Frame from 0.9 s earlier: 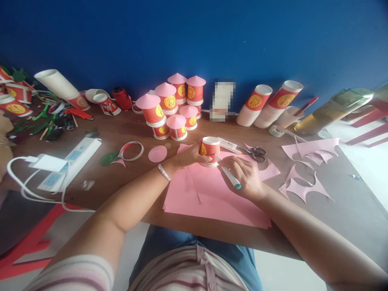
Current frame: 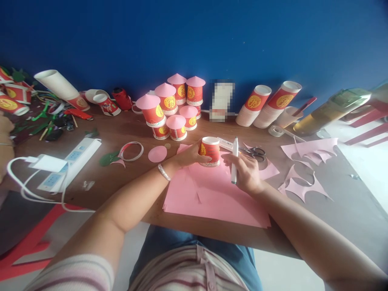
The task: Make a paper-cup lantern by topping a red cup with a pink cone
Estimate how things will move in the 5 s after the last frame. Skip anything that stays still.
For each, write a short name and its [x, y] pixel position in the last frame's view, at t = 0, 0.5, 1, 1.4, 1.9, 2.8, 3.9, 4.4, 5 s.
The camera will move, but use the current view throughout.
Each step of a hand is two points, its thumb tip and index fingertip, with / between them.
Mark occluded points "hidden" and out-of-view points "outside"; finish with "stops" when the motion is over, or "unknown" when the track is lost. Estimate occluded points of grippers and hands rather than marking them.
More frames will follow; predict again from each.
red paper cup: [210, 151] [209, 149] [209, 150] [209, 151] [209, 150] [209, 146] [203, 142] [202, 139] [210, 140]
white marker with teal end: [235, 162] [233, 167] [229, 176] [228, 177] [230, 171] [229, 157] [226, 154] [226, 149] [228, 152]
left hand: [217, 161]/[218, 150] [216, 159]/[220, 148] [215, 159]/[216, 148] [215, 159]/[216, 149] [216, 159]/[219, 149] [213, 147]/[219, 145] [208, 145]/[210, 141] [210, 143]/[209, 136] [212, 149]/[217, 141]
right hand: [231, 161]/[220, 156] [222, 165]/[219, 155] [220, 168]/[215, 163] [221, 167]/[215, 163] [223, 166]/[215, 162] [220, 160]/[218, 155] [215, 162]/[217, 149] [215, 152]/[219, 144] [223, 157]/[221, 151]

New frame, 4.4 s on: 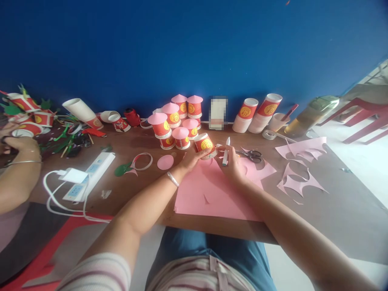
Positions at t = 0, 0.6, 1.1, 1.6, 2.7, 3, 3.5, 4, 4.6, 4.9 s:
red paper cup: [204, 145] [211, 146] [208, 145] hidden [210, 146] [208, 144] [212, 146] stops
left hand: [211, 148]/[210, 142] [213, 153]/[217, 146] [217, 152]/[212, 144] unknown
right hand: [217, 156]/[219, 149] [224, 161]/[222, 155] [222, 160]/[221, 152] [214, 160]/[219, 151] [217, 158]/[220, 152] [218, 158]/[220, 152] stops

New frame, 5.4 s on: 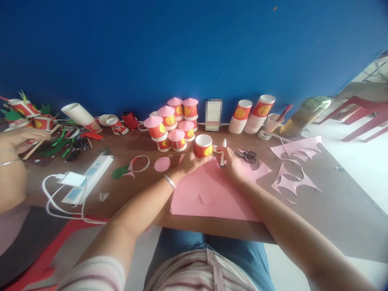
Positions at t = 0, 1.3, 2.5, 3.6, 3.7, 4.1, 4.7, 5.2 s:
red paper cup: [204, 146] [204, 169] stops
white marker with teal end: [223, 154] [220, 150] [213, 155] [219, 154] stops
clear glue tube: [218, 150] [218, 150] [218, 150] [218, 150] [218, 150] [221, 138] [216, 151] [213, 162]
left hand: [214, 155]/[209, 150] [195, 153]/[198, 149] [207, 154]/[207, 154] [207, 183]/[208, 157] [207, 180]/[209, 159] [196, 158]/[200, 149] [198, 152]/[200, 150] [218, 164]/[217, 161]
right hand: [219, 159]/[216, 150] [224, 159]/[213, 154] [218, 157]/[211, 153] [230, 152]/[227, 149] [227, 149]/[225, 149] [223, 141]/[218, 138] [224, 152]/[219, 150] [224, 167]/[222, 160]

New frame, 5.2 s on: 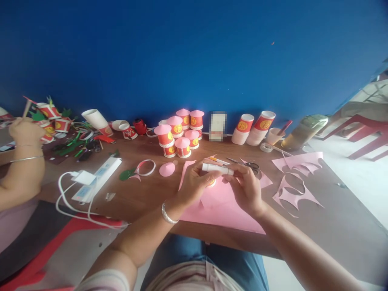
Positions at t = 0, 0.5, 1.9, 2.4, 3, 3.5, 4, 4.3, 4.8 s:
red paper cup: [210, 182] hidden hidden [208, 174] stops
clear glue tube: [217, 169] [219, 175] [222, 175] [228, 161] [225, 166] [227, 167] [224, 165] [223, 161] [218, 156]
left hand: [222, 171]/[221, 168] [227, 181]/[227, 172] [230, 182]/[229, 166] [213, 184]/[213, 163] [215, 183]/[214, 168] stops
right hand: [227, 175]/[226, 168] [231, 178]/[224, 177] [230, 173]/[223, 173] [226, 161]/[227, 162] [219, 167]/[221, 168] [221, 169]/[222, 169] [218, 167]/[220, 168] [215, 163]/[222, 167] [215, 157]/[223, 161]

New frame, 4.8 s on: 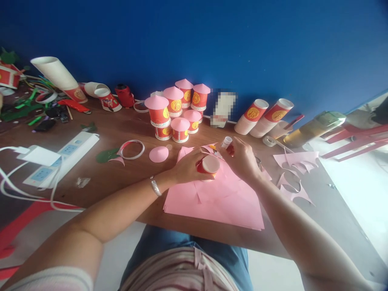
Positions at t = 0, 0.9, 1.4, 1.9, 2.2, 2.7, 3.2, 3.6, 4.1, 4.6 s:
clear glue tube: [226, 145] [231, 146] [217, 148] [226, 144] [220, 145] [219, 144] [213, 147] [211, 146] [212, 150] [206, 155]
right hand: [219, 147]/[229, 152] [220, 148]/[227, 152] [209, 147]/[219, 153] [214, 144]/[221, 149] [209, 143]/[218, 150] [210, 143]/[216, 149] [207, 150]/[215, 154] [205, 149]/[214, 153] [206, 153]/[214, 157] [198, 158]/[209, 163]

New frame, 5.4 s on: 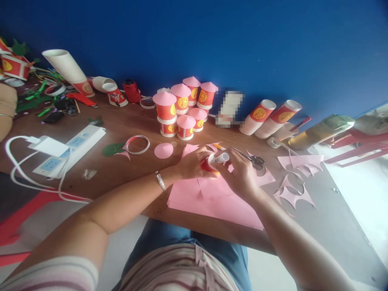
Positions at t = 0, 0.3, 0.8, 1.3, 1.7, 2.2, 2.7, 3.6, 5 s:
red paper cup: [210, 167] [209, 167] [210, 167] [210, 167] [212, 166] [211, 166] [213, 166] [210, 164] [220, 168]
clear glue tube: [220, 159] [217, 159] [217, 154] [215, 154] [222, 151] [218, 148] [221, 144] [223, 166] [252, 155]
left hand: [217, 175]/[215, 167] [216, 176]/[213, 167] [217, 175]/[216, 164] [217, 175]/[215, 166] [216, 177]/[217, 161] [219, 175]/[218, 160] [216, 175]/[217, 159] [217, 178]/[218, 160] [221, 160]/[215, 146]
right hand: [215, 161]/[216, 163] [211, 161]/[212, 161] [210, 155]/[215, 159] [209, 156]/[213, 159] [214, 152]/[220, 156] [210, 152]/[220, 156] [210, 148]/[218, 152] [217, 167]/[218, 168] [264, 151]/[251, 156]

